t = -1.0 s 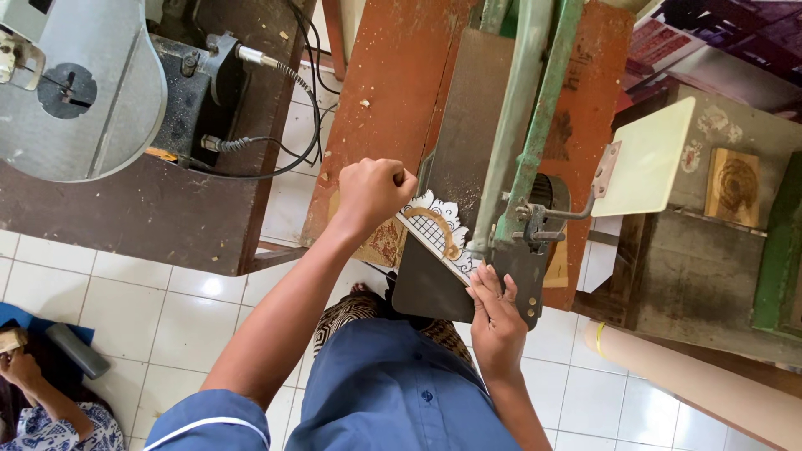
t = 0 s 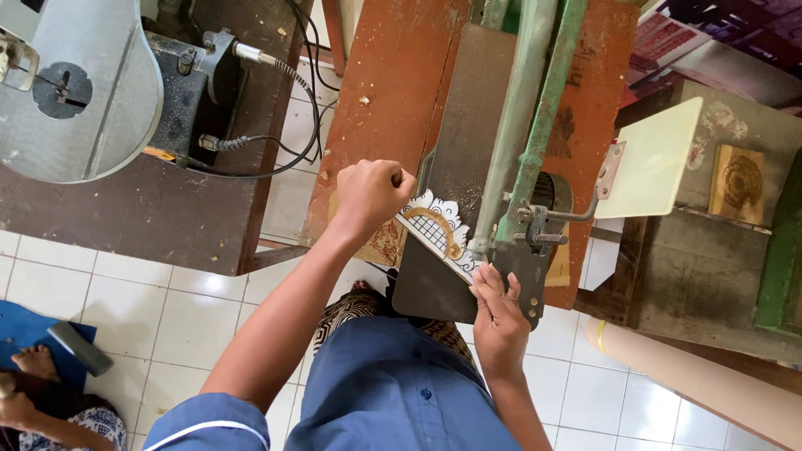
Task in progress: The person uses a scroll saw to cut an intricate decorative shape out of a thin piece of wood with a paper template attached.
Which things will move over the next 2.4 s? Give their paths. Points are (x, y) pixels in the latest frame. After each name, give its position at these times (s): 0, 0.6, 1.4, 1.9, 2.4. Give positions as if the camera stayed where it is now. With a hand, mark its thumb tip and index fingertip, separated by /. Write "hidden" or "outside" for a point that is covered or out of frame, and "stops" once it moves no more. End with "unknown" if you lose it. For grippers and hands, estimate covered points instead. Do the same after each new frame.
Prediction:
decorative wood piece with paper template: (437, 234) (437, 234) (433, 244) (435, 349) (402, 400)
left hand: (397, 178)/(388, 196) (396, 178)/(387, 198) (388, 192)/(381, 216) (357, 300)/(336, 348) (189, 444)/outside
right hand: (474, 291)/(475, 277) (477, 289)/(476, 277) (474, 300)/(477, 288) (535, 398)/(541, 392) (616, 357)/(647, 373)

